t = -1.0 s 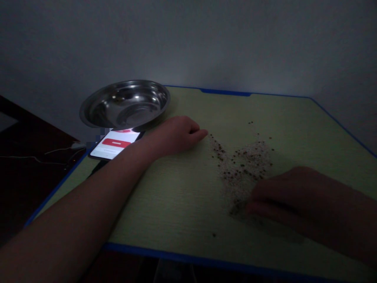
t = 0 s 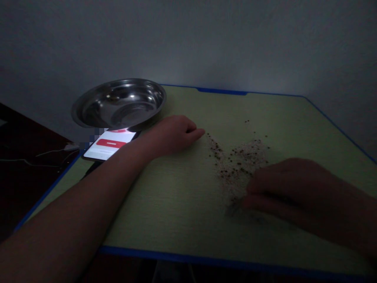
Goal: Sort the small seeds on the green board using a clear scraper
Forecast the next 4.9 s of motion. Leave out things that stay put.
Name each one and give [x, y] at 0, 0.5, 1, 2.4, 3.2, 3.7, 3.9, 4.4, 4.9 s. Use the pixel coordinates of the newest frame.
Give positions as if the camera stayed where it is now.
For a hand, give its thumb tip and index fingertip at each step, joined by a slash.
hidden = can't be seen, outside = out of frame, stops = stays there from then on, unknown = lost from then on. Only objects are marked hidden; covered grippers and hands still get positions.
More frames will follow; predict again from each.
clear plastic scraper: [260, 211] [260, 191] [269, 217] [271, 193] [279, 213] [284, 244] [281, 212] [276, 222] [278, 214]
right hand: [242, 200]/[263, 211] [239, 180]/[260, 191] [244, 206]/[266, 215] [247, 181]/[270, 191] [251, 203]/[275, 210] [252, 225]/[272, 234] [252, 203]/[277, 213] [250, 217]/[270, 223] [250, 203]/[274, 213]

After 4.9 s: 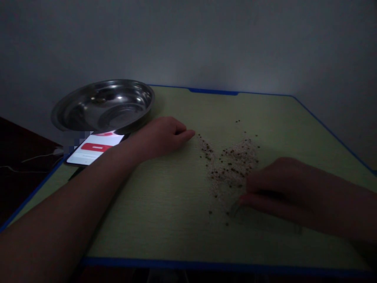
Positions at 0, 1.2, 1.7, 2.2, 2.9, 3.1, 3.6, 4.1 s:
clear plastic scraper: [265, 213] [264, 208] [272, 243] [262, 248] [246, 212] [245, 213] [244, 235] [239, 252]
right hand: [238, 204]/[263, 212] [237, 196]/[261, 206] [240, 230]/[258, 237] [239, 235]/[256, 245] [226, 199]/[249, 213] [227, 202]/[249, 215] [225, 220]/[243, 233] [216, 233]/[235, 248]

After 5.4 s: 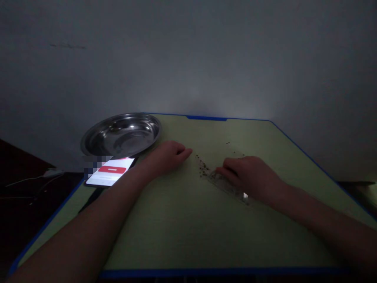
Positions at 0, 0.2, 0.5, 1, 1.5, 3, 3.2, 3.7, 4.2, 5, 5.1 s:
clear plastic scraper: [227, 185] [231, 179] [189, 185] [224, 167] [211, 154] [264, 147] [244, 156] [212, 128] [223, 130] [246, 134] [238, 137]
pile of small mixed seeds: [221, 175] [219, 173] [233, 173] [227, 170] [231, 175] [231, 170] stops
left hand: [193, 152]/[177, 162] [191, 143]/[175, 155] [190, 135]/[173, 150] [193, 139]/[177, 152] [195, 142]/[180, 154] [198, 149]/[183, 161] stops
right hand: [219, 169]/[228, 177] [218, 162]/[225, 171] [182, 164]/[180, 166] [215, 152]/[216, 149] [204, 145]/[205, 139] [252, 143]/[252, 135] [238, 155]/[238, 147] [208, 134]/[207, 126] unknown

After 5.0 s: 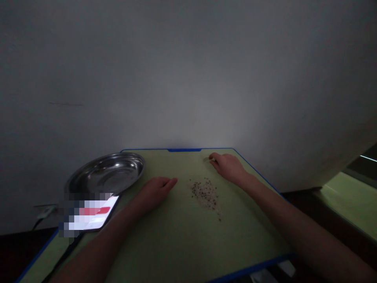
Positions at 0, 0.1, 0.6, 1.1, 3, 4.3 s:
clear plastic scraper: [216, 163] [210, 166] [226, 184] [224, 206] [238, 224] [233, 226]
right hand: [211, 168]/[211, 161] [207, 168]/[206, 161] [219, 180]/[217, 183] [221, 205]/[217, 206] [233, 222]/[230, 225] [226, 226]/[224, 233]

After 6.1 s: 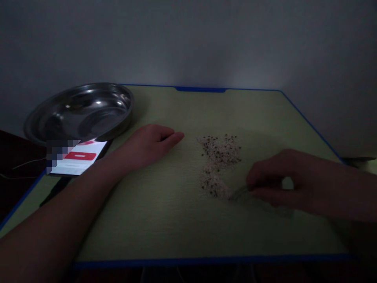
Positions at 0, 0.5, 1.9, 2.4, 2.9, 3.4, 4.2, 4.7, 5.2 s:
clear plastic scraper: hidden [261, 202] hidden [246, 188] [237, 190] [244, 204] [244, 227] [239, 202] [240, 222]

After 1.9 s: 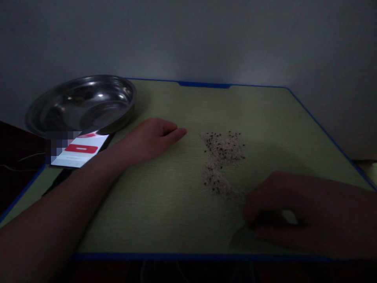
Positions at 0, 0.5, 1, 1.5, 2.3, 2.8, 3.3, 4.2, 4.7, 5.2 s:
clear plastic scraper: hidden [247, 190] [237, 191] [243, 206] [242, 229] [238, 203] [238, 224] [228, 217] [234, 225] [231, 215]

